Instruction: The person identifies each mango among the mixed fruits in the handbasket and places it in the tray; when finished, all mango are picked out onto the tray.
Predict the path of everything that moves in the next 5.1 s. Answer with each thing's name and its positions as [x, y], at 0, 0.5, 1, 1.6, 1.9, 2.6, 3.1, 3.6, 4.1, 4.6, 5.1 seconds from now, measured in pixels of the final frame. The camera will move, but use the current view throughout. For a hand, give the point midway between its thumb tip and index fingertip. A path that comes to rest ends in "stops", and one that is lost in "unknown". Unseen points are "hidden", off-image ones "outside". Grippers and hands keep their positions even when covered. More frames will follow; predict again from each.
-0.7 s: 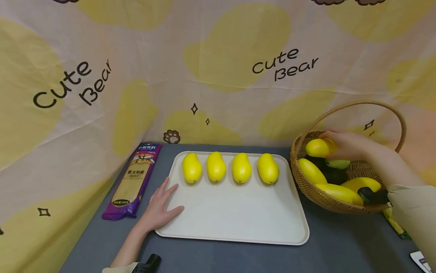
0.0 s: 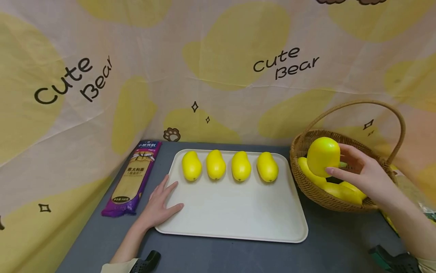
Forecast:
large yellow mango: [324, 157] [268, 180] [224, 198] [191, 205] [191, 206] [187, 211] stops
right hand: [326, 158] [271, 179] [226, 197] [192, 200] [192, 199] [193, 198] [191, 204] [189, 205] [194, 198] [199, 198] [246, 195]

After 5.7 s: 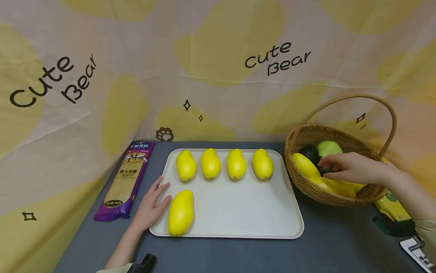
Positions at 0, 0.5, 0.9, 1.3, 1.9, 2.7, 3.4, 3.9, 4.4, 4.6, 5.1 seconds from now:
large yellow mango: [332, 187] [331, 187] [327, 178] [319, 163] [265, 178] [225, 206] [214, 212] stops
right hand: [318, 172] [325, 188] [324, 176] [320, 160] [267, 176] [225, 196] [210, 196] [207, 197] unknown

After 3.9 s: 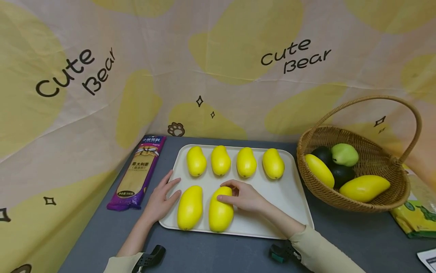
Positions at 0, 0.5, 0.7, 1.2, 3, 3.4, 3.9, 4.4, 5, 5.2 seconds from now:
large yellow mango: [320, 171] [320, 171] [320, 171] [320, 171] [320, 171] [320, 172] [319, 166] [333, 156] [312, 162] [291, 171]

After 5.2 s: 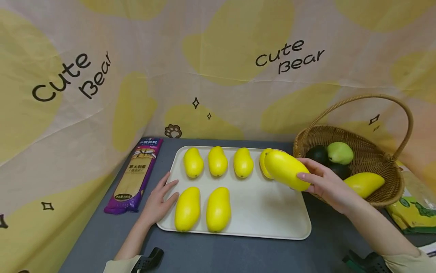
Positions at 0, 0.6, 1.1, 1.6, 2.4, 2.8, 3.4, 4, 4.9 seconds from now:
large yellow mango: [287, 170] [259, 191] [253, 201] [250, 208] [249, 211] stops
right hand: [291, 168] [262, 182] [253, 186] [248, 192] [245, 195] [245, 196] [245, 196] [245, 195] [284, 168]

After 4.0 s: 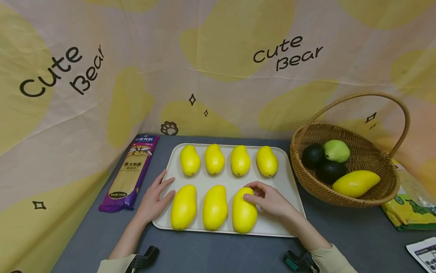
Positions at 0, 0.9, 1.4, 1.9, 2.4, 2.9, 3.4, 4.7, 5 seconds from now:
large yellow mango: [356, 184] [356, 184] [356, 184] [354, 184] [347, 177] [341, 165] [324, 156] [275, 208] [275, 209]
right hand: [242, 193] [281, 166] [336, 163] [349, 177] [341, 169] [341, 153] [335, 143] [274, 190] [275, 190]

